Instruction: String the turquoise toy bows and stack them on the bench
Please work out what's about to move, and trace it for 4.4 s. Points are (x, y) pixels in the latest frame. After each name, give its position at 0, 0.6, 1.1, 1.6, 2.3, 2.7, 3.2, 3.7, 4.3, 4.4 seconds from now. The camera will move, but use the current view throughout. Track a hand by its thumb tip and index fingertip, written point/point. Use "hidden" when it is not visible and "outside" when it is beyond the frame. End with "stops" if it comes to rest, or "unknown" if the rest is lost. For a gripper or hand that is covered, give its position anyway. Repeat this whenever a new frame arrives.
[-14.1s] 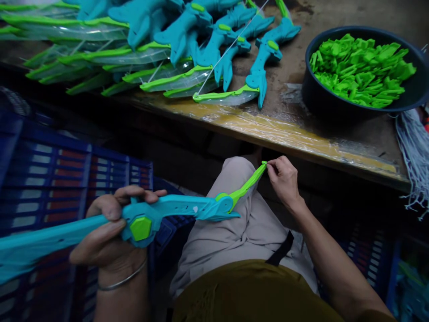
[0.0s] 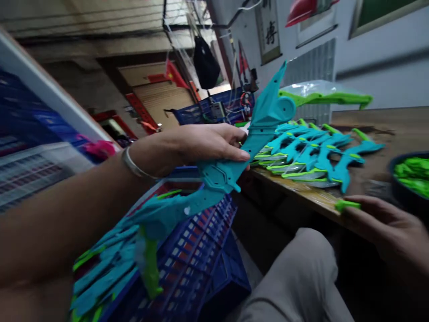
turquoise toy bow with green tips: (221, 174) (296, 228) (284, 229) (283, 227) (315, 233) (325, 283) (316, 300) outside (313, 320) (314, 317)
small green plastic cap: (347, 206) (318, 244) (300, 242) (299, 233) (339, 250) (329, 296) (321, 315) outside outside (315, 319)
left hand: (248, 164)/(249, 150) (315, 202)/(305, 193) (293, 212)/(289, 199) (281, 237)/(290, 213) (317, 253)/(319, 239) (323, 307)/(325, 299) outside/(315, 313) outside outside outside/(309, 321)
right hand: (342, 211)/(341, 205) (324, 250)/(321, 240) (304, 245)/(304, 239) (308, 237)/(300, 226) (353, 251)/(341, 250) (342, 296)/(334, 298) (332, 312)/(323, 300) outside outside outside

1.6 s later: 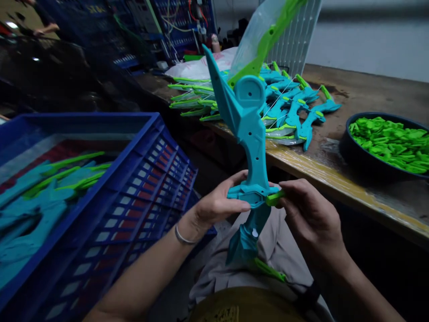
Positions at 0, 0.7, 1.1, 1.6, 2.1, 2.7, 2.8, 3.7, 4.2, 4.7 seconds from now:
turquoise toy bow with green tips: (255, 193) (292, 196) (291, 237) (282, 252) (268, 270) (270, 255) (271, 254) (272, 261) (256, 211) (235, 146)
small green plastic cap: (273, 198) (323, 215) (299, 253) (286, 266) (267, 277) (270, 257) (273, 255) (272, 259) hidden hidden
left hand: (252, 206)/(263, 175) (294, 218)/(295, 201) (289, 259)/(288, 249) (282, 277)/(278, 260) (266, 288)/(263, 270) (269, 273)/(266, 258) (273, 264)/(267, 258) (269, 257)/(274, 246) unknown
right hand: (282, 200)/(276, 190) (337, 214)/(328, 216) (311, 251)/(305, 256) (295, 261)/(289, 254) (267, 274)/(271, 270) (268, 264)/(273, 259) (269, 267)/(273, 260) (333, 195)/(329, 197) (380, 148)/(389, 151) (381, 136)/(394, 141)

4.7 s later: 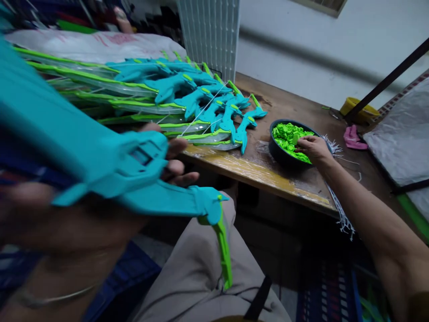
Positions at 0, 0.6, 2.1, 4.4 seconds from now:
turquoise toy bow with green tips: (134, 165) (185, 243) (200, 252) (104, 216)
small green plastic cap: hidden (194, 240) (203, 259) (88, 232)
left hand: (82, 147)/(144, 130) (171, 267)/(194, 207) (209, 271)/(201, 238) (17, 183)/(92, 197)
right hand: (291, 139)/(299, 142) (194, 246)/(200, 231) (197, 263)/(195, 230) unknown

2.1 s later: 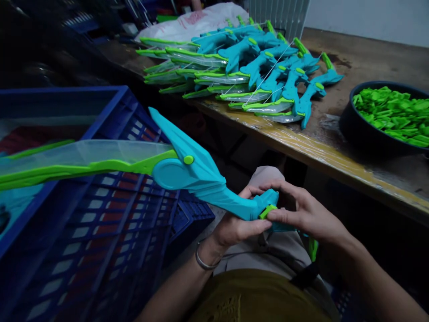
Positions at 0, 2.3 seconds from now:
turquoise toy bow with green tips: (265, 207) (210, 153)
small green plastic cap: (269, 212) (203, 161)
left hand: (273, 223)/(264, 196) (175, 113)/(202, 138)

